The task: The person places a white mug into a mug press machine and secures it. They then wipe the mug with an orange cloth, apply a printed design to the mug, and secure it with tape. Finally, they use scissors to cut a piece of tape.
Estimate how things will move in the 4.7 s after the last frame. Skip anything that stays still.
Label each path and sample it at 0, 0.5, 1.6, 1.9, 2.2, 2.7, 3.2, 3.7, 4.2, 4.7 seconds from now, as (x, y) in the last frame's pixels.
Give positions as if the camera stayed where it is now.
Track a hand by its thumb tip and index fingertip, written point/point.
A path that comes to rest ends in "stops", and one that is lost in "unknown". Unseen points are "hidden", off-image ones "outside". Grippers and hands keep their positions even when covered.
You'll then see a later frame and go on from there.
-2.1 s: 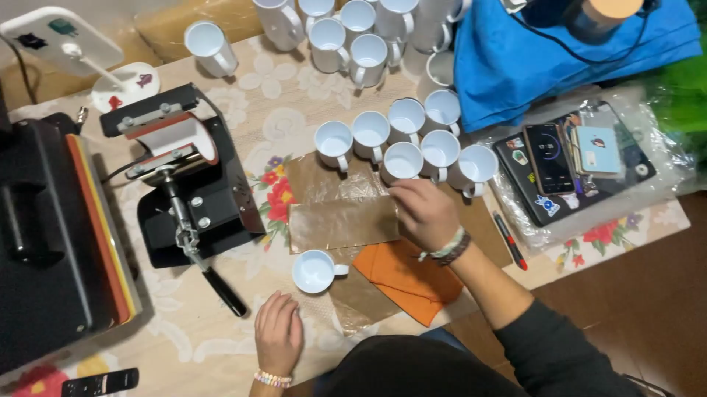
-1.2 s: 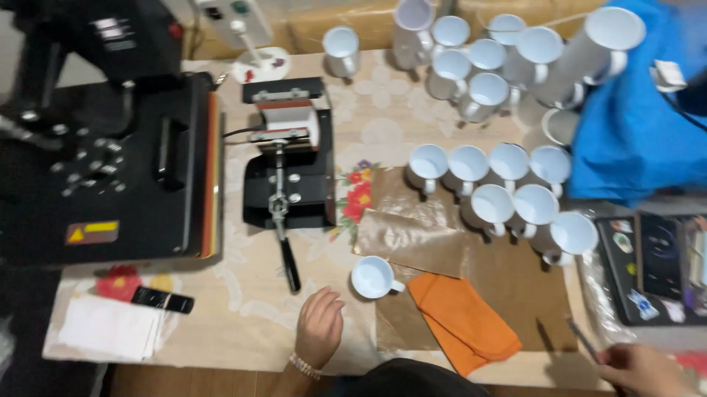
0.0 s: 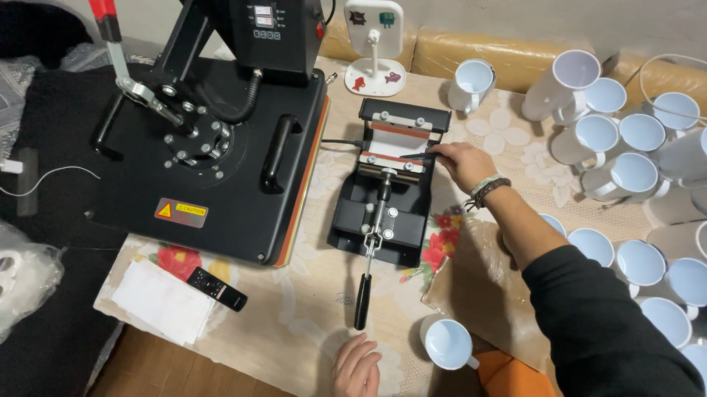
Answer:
red and black utility knife: (426, 156) (511, 186) outside stops
white paper sheet: (398, 143) (467, 178) (462, 181) (462, 181) (462, 181) (463, 183) (487, 276) (565, 383) stops
brown teflon strip: (486, 300) (486, 300) (486, 300) (486, 300) (486, 300) (486, 300) (486, 300) (486, 300) (526, 330) (475, 284)
white mug: (446, 342) (446, 342) (446, 342) (446, 342) (446, 342) (446, 342) (446, 342) (446, 342) (448, 344) outside
left hand: (369, 357)/(379, 359) (377, 356)/(385, 357) outside (410, 392)/(420, 393) (366, 391)/(374, 387) (374, 380)/(382, 381) (377, 360)/(383, 349) (411, 295)/(409, 284) (435, 279)/(431, 278) (449, 282)/(442, 270)
right hand: (436, 156)/(430, 151) (526, 182)/(519, 178) outside (535, 337)/(539, 332) (426, 220)/(439, 219) (429, 217)/(440, 218) (482, 296)/(486, 306) (476, 383)/(484, 355) (460, 371)/(462, 359) outside

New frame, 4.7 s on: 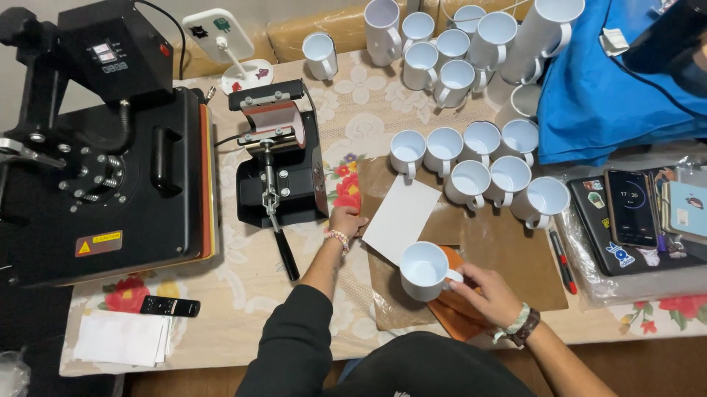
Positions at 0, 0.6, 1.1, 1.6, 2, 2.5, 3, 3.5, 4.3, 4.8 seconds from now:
brown teflon strip: (381, 210) (351, 190) (390, 233) (393, 243) (385, 258) (392, 273) (351, 259) (362, 257) (370, 255) (373, 254)
white mug: (424, 270) (414, 242) (403, 244) (401, 245) (382, 253) (383, 263) (364, 251) (368, 259) stops
left hand: (368, 220)/(361, 213) (322, 215)/(324, 203) (416, 278)/(411, 266) (402, 268)/(362, 238) (411, 285)/(354, 223) (394, 305)/(370, 224) (342, 263)/(362, 234) (347, 250)/(375, 237) (368, 244)/(368, 216) (376, 248)/(361, 216)
right hand: (452, 283)/(455, 288) (444, 253)/(438, 265) (416, 243)/(426, 254) (414, 241)/(433, 253) (395, 261)/(421, 266) (402, 275)/(428, 274) (453, 276)/(461, 223) (383, 300)/(381, 258) (392, 288)/(387, 270) (385, 292)/(387, 259)

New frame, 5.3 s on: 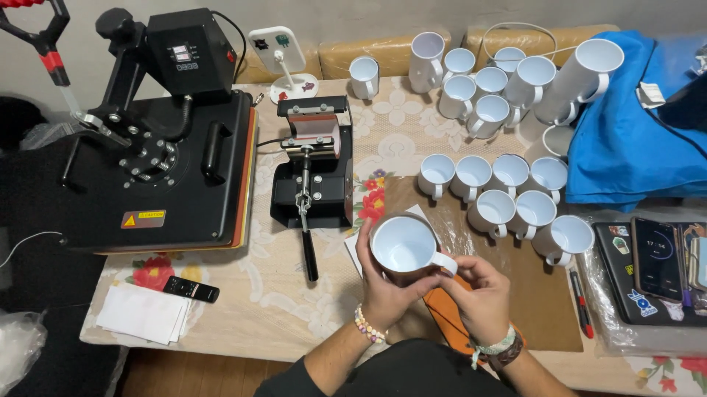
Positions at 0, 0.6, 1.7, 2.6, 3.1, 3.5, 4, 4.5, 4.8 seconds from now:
white paper sheet: (353, 247) (353, 247) (353, 247) (353, 247) (353, 247) (353, 247) (353, 247) (353, 247) (379, 244)
brown teflon strip: (407, 277) (414, 307) (391, 261) (404, 250) (407, 250) (407, 262) (416, 314) (413, 293) (426, 241)
white mug: (404, 250) (418, 271) (405, 254) (410, 248) (412, 250) (404, 238) (418, 275) (414, 267) (427, 236)
left hand: (435, 279)/(369, 220) (431, 315)/(385, 210) (395, 242)/(417, 228) (419, 249)/(397, 214) (423, 250)/(409, 217) (430, 263)/(368, 204) (420, 326)/(405, 207) (405, 300)/(402, 201) (365, 242)/(350, 242)
right hand: (438, 276)/(447, 267) (454, 279)/(456, 262) (422, 293)/(447, 262) (433, 269)/(443, 245) (437, 269)/(447, 249) (435, 269)/(447, 254) (453, 285)/(461, 268) (447, 277)/(454, 265) (446, 242)/(458, 234)

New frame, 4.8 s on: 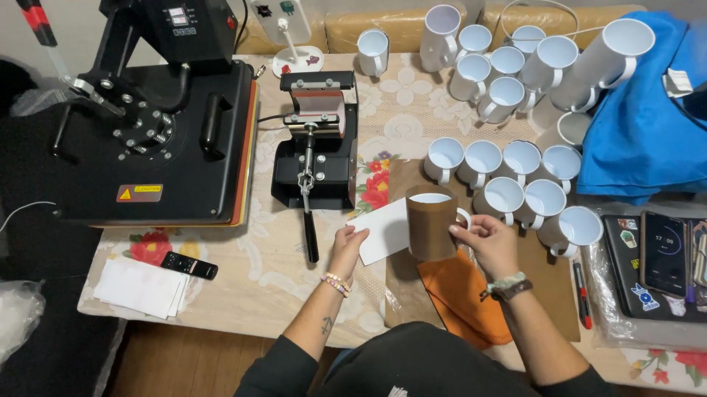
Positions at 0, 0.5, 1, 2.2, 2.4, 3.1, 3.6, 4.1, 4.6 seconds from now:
white paper sheet: (383, 230) (374, 236) (393, 231) (432, 249) (426, 251) (384, 224) (382, 226) (409, 253) (414, 255)
brown teflon strip: (431, 229) (398, 230) (406, 231) (398, 340) (398, 342) (387, 228) (391, 228) (401, 184) (405, 185)
white mug: (432, 224) (403, 229) (404, 231) (412, 287) (410, 287) (401, 225) (403, 224) stops
left hand: (367, 228)/(352, 227) (347, 234)/(357, 241) (396, 238)/(384, 225) (412, 275)/(402, 245) (409, 276)/(401, 248) (376, 235)/(429, 215) (382, 232)/(429, 198) (416, 263)/(412, 201) (424, 263)/(415, 203)
right hand: (452, 231)/(464, 223) (414, 229)/(423, 226) (415, 232)/(426, 228) (453, 304)/(466, 298) (454, 303)/(466, 306) (455, 309)/(472, 219) (420, 277)/(457, 220) (431, 257)/(444, 241) (437, 258)/(448, 239)

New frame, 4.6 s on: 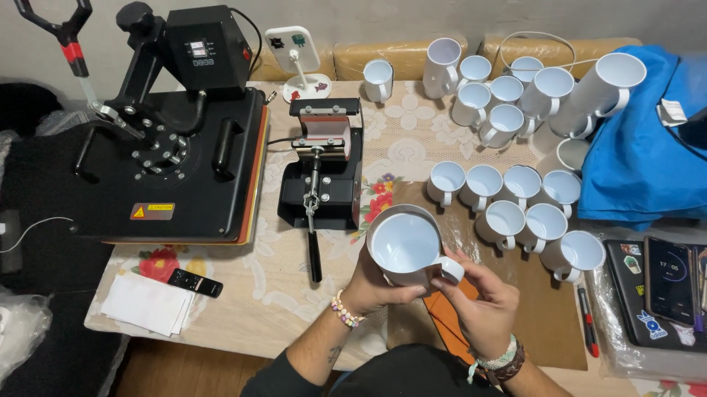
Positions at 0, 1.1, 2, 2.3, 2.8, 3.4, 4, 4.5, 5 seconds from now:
white paper sheet: (409, 280) (402, 279) (405, 321) (397, 335) (397, 335) (400, 328) (413, 226) (387, 145) (380, 152)
brown teflon strip: (404, 210) (398, 213) (407, 239) (397, 245) (400, 243) (400, 240) (385, 168) (367, 129) (363, 134)
white mug: (405, 248) (399, 249) (405, 278) (399, 288) (399, 287) (400, 283) (401, 202) (381, 134) (373, 141)
mug press lever with black grip: (314, 256) (314, 256) (314, 256) (314, 256) (314, 256) (314, 256) (321, 257) (325, 257) (331, 260)
left hand: (422, 287)/(414, 228) (417, 288)/(407, 226) (408, 328)/(406, 235) (412, 336)/(409, 249) (415, 340)/(407, 246) (410, 332)/(402, 241) (339, 264)/(325, 213) (331, 272)/(325, 265) (337, 274)/(323, 276)
right hand: (435, 282)/(446, 263) (422, 289)/(435, 272) (436, 301)/(444, 286) (433, 313)/(446, 297) (424, 320)/(443, 285) (437, 303)/(445, 281) (430, 222)/(443, 204) (387, 136)/(399, 128) (378, 145)/(388, 136)

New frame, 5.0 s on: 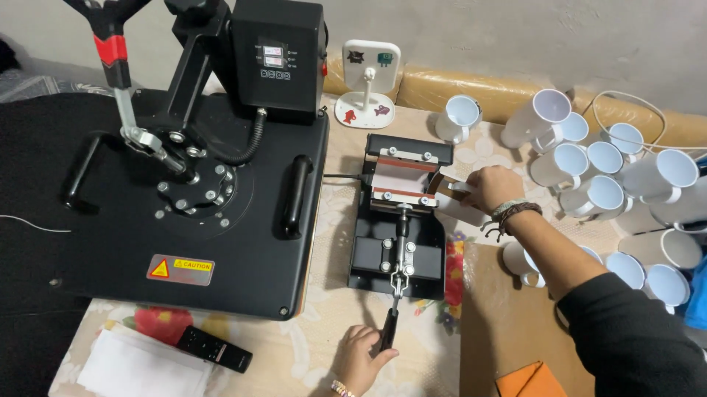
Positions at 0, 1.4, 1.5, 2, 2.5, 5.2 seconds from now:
white paper sheet: (462, 210) (398, 186) (398, 185) hidden hidden hidden
brown teflon strip: (443, 184) (386, 177) (386, 177) (407, 165) (407, 165) hidden
white mug: (458, 196) (398, 180) (398, 180) (406, 174) stops
orange cloth: (530, 383) (530, 383) (530, 383) (530, 383) (530, 383) outside
mug press lever with black grip: (389, 330) (397, 357) (396, 358) (415, 292) (414, 207) (402, 203)
left hand: (399, 353)/(380, 352) (401, 378)/(393, 358) (405, 392)/(397, 361) (440, 292)/(412, 296) (428, 216)/(418, 217) (354, 213)/(329, 225)
right hand: (461, 201)/(474, 192) (412, 175)/(420, 178) (413, 171)/(419, 175) (440, 148)/(444, 137) (426, 211)/(421, 203) outside/(553, 369)

